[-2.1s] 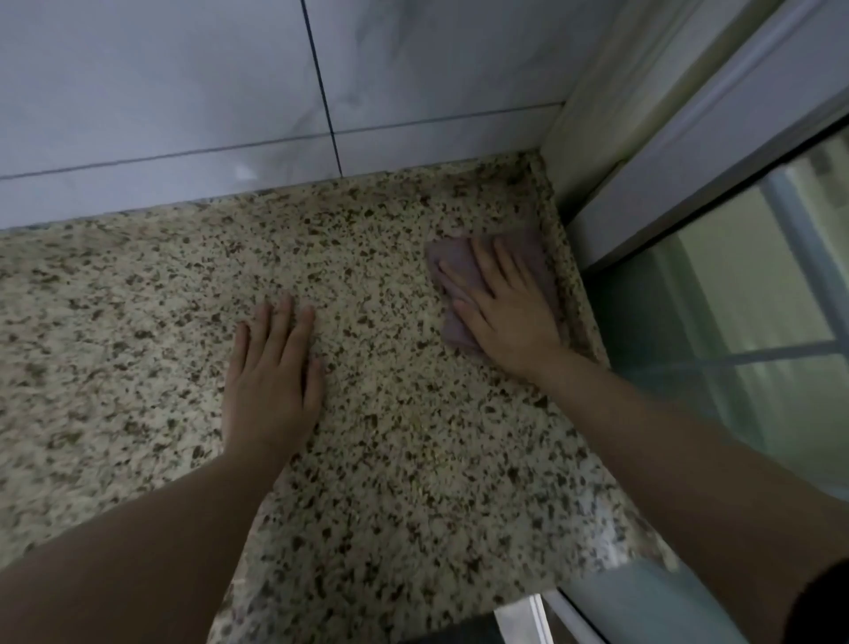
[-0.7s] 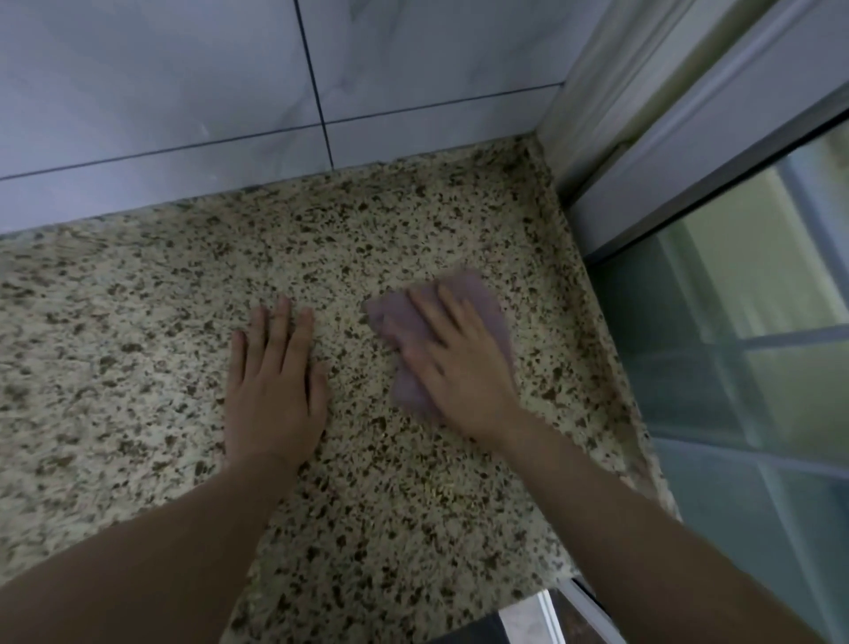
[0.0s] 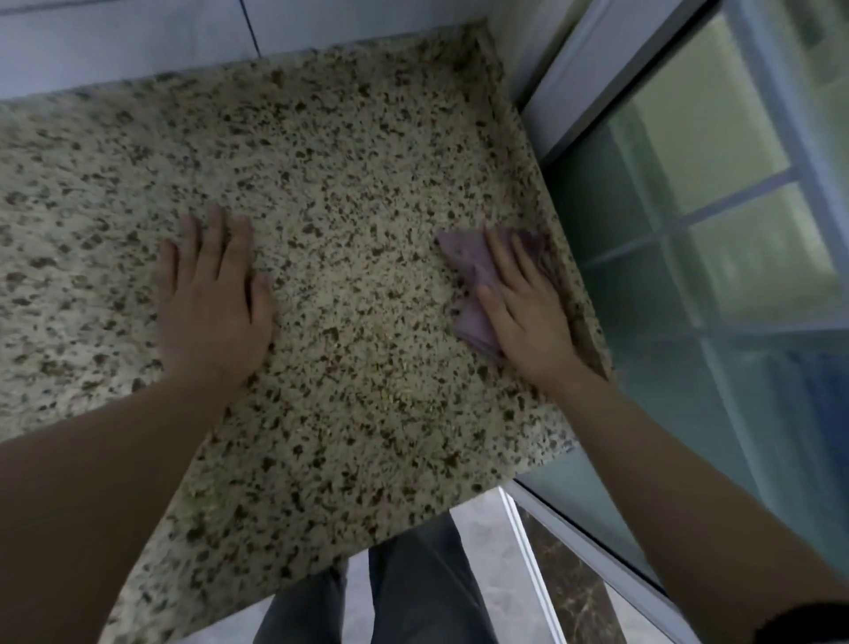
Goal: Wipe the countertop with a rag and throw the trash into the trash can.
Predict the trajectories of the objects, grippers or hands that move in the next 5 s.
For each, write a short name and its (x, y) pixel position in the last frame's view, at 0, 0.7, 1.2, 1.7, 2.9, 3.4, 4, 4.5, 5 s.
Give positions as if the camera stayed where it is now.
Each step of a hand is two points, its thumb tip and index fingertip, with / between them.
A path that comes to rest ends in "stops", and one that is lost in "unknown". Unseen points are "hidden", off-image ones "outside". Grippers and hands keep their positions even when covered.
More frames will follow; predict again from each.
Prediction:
purple rag: (494, 285) (288, 445) (508, 378) (358, 297) (133, 296) (94, 389) (78, 429) (287, 373) (164, 496)
left hand: (257, 270)/(230, 217) (210, 318)/(224, 277) (210, 320)/(226, 276) (135, 324)/(138, 272) outside outside outside outside outside
right hand: (483, 282)/(474, 245) (248, 451)/(250, 394) (488, 378)/(491, 334) (331, 282)/(323, 245) (104, 295)/(59, 265) (72, 406)/(41, 379) (48, 461)/(35, 450) (275, 373)/(251, 340) (158, 490)/(141, 513)

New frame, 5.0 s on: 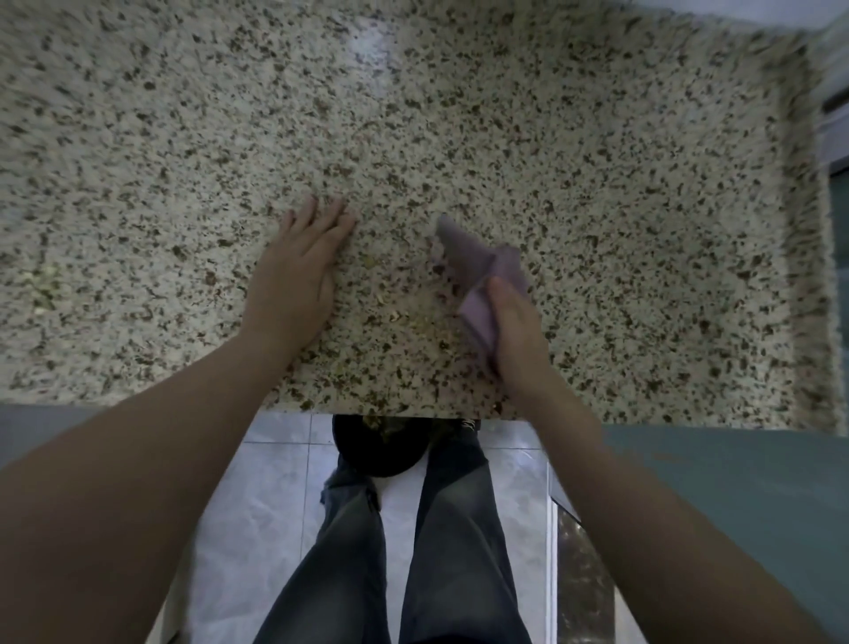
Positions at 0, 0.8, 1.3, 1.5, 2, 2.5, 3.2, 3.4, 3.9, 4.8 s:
purple rag: (483, 285) (378, 259) (541, 294) (490, 320) (358, 357) (357, 372) (348, 405) (354, 427) (389, 423) (381, 455)
yellow food crumbs: (405, 316) (405, 316) (405, 316) (405, 316) hidden hidden hidden hidden hidden (370, 467)
left hand: (326, 257)/(347, 214) (334, 252)/(334, 212) (318, 255)/(336, 215) (318, 252)/(335, 209) (302, 246)/(326, 206) (201, 340)/(210, 299) (263, 497)/(289, 476) (274, 495)/(298, 479) (324, 463)/(338, 461) (371, 449)/(370, 442)
right hand: (487, 277)/(454, 293) (361, 255)/(349, 277) (535, 287)/(531, 254) (474, 312)/(474, 271) (323, 378)/(308, 336) (314, 406)/(321, 354) (325, 389)/(358, 401) (335, 412)/(373, 421) (386, 412)/(389, 417) (392, 449)/(385, 440)

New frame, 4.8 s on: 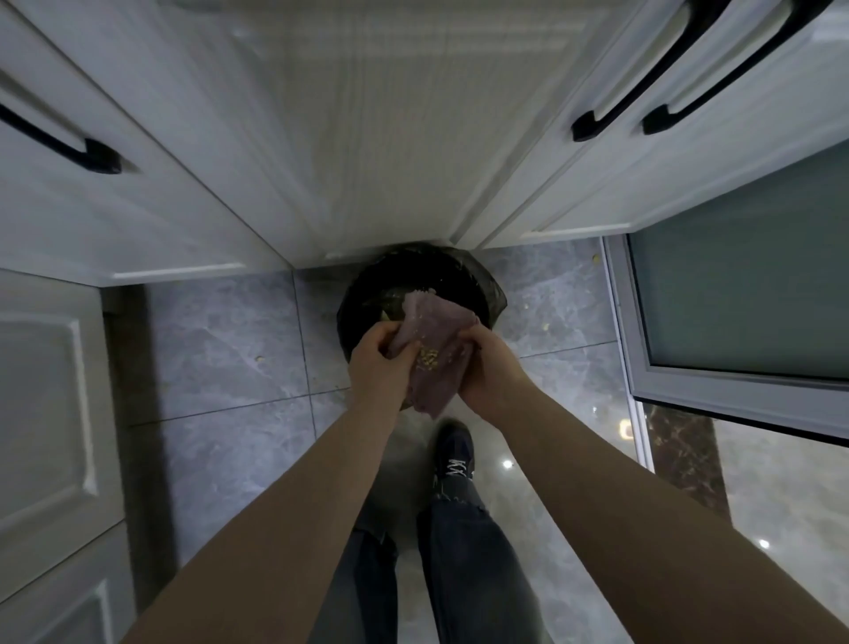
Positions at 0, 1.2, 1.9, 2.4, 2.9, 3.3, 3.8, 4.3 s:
purple rag: (432, 348) (459, 318) (461, 342) hidden hidden hidden outside outside
left hand: (415, 341)/(411, 330) (401, 301)/(383, 292) (381, 322)/(378, 313) (303, 98)/(453, 177) unknown
right hand: (450, 334)/(434, 327) (494, 325)/(449, 324) (528, 292)/(429, 319) unknown

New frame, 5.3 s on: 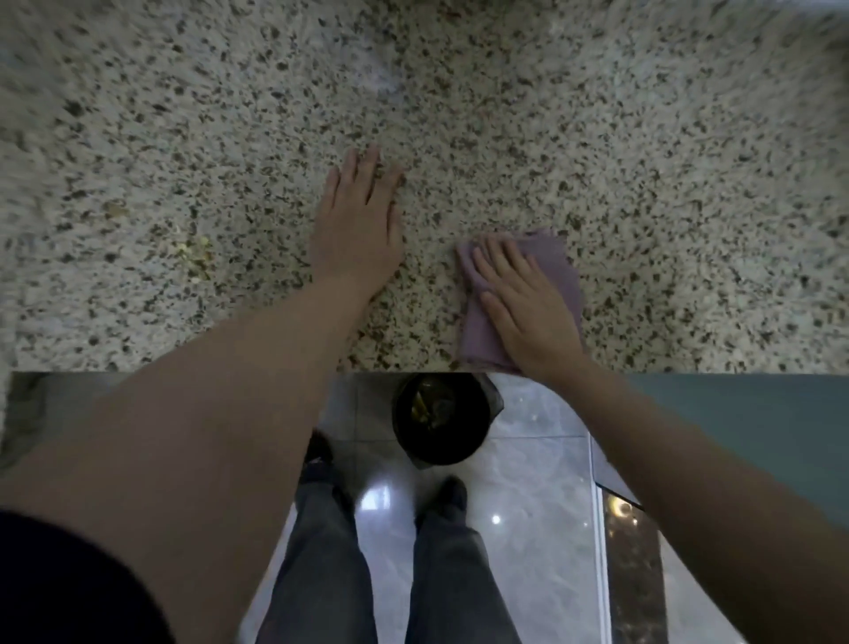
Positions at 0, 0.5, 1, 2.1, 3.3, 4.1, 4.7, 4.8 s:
purple rag: (517, 299) (393, 287) (266, 280) (321, 37) (104, 42) outside outside outside
left hand: (394, 203)/(393, 165) (108, 158)/(149, 159) (52, 180)/(79, 163) (168, 100)/(177, 69) outside outside outside outside
right hand: (484, 290)/(474, 248) (362, 260)/(380, 220) (245, 239)/(272, 199) (272, 21)/outside (48, 24)/(24, 24) outside outside outside

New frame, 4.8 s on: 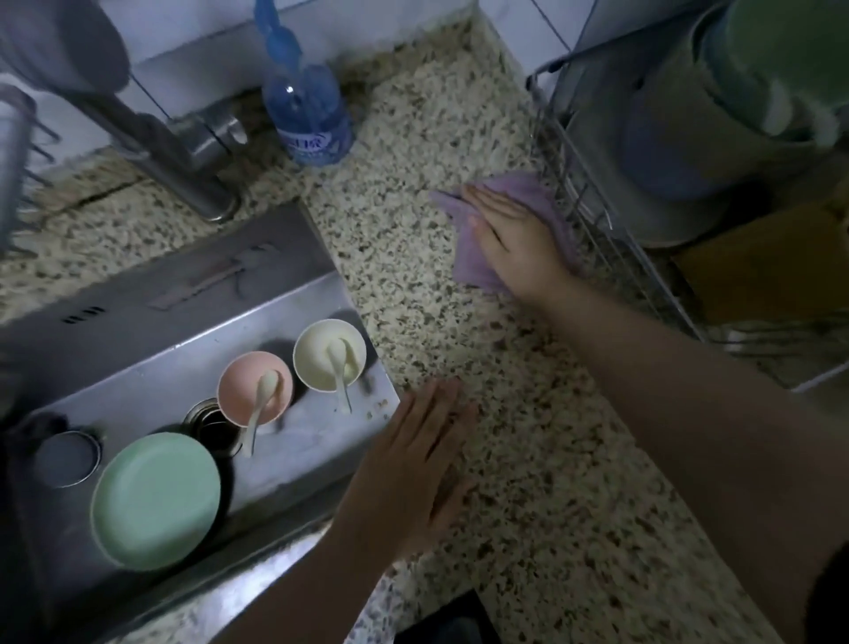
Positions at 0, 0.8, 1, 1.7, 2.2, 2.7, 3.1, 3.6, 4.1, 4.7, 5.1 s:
purple rag: (504, 230) (443, 292) (490, 368) (693, 499) outside outside (570, 589) (589, 608) outside outside outside
left hand: (464, 471)/(466, 403) (449, 457)/(461, 411) (446, 457)/(448, 431) (448, 458)/(447, 434) (446, 467)/(445, 445) (451, 469)/(445, 441) (453, 467)/(447, 441) (487, 537)/(508, 508) outside outside outside
right hand: (474, 221)/(469, 199) (402, 310)/(384, 289) (452, 392)/(432, 364) (665, 491)/(646, 455) outside (570, 607)/(582, 559) (524, 554)/(543, 523) (555, 559)/(564, 560) outside outside outside

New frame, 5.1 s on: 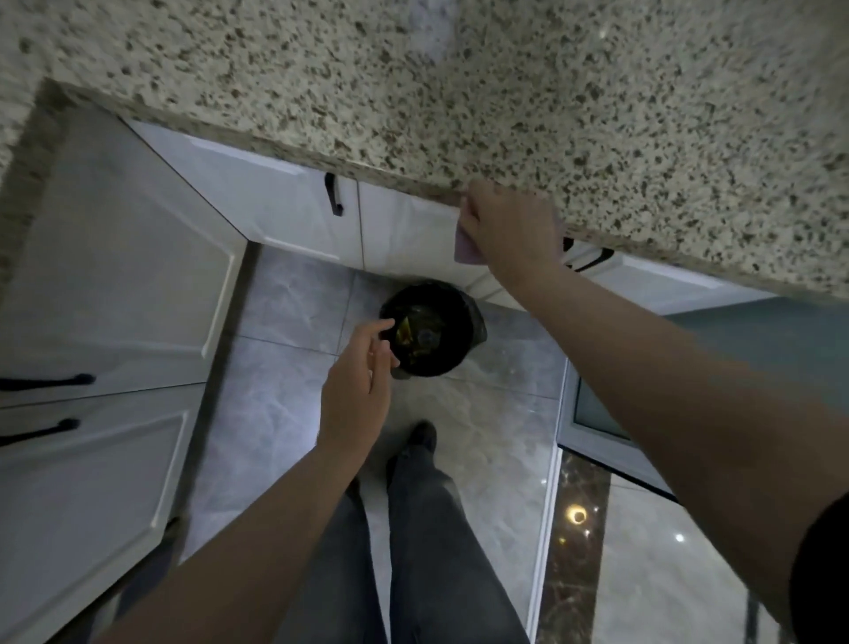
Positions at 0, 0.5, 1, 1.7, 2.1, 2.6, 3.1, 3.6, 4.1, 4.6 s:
purple rag: (478, 239) (446, 316) (436, 340) (466, 339) (464, 341) (456, 336) (445, 310) (603, 282) (701, 150) (622, 153)
left hand: (381, 342)/(392, 324) (422, 325)/(427, 319) (425, 333)/(422, 325) (465, 343)/(461, 337) (463, 321)/(452, 302) (433, 321)/(424, 317) (411, 299)/(403, 307) (473, 313)/(484, 342) (593, 142)/(606, 176) (403, 72)/(390, 31)
right hand: (476, 203)/(488, 198) (455, 296)/(453, 302) (489, 325)/(448, 320) (477, 338)/(460, 329) (475, 346)/(450, 336) (473, 329)/(435, 322) (481, 310)/(441, 299) (685, 277)/(616, 257) (695, 147)/(680, 145) (581, 146)/(622, 114)

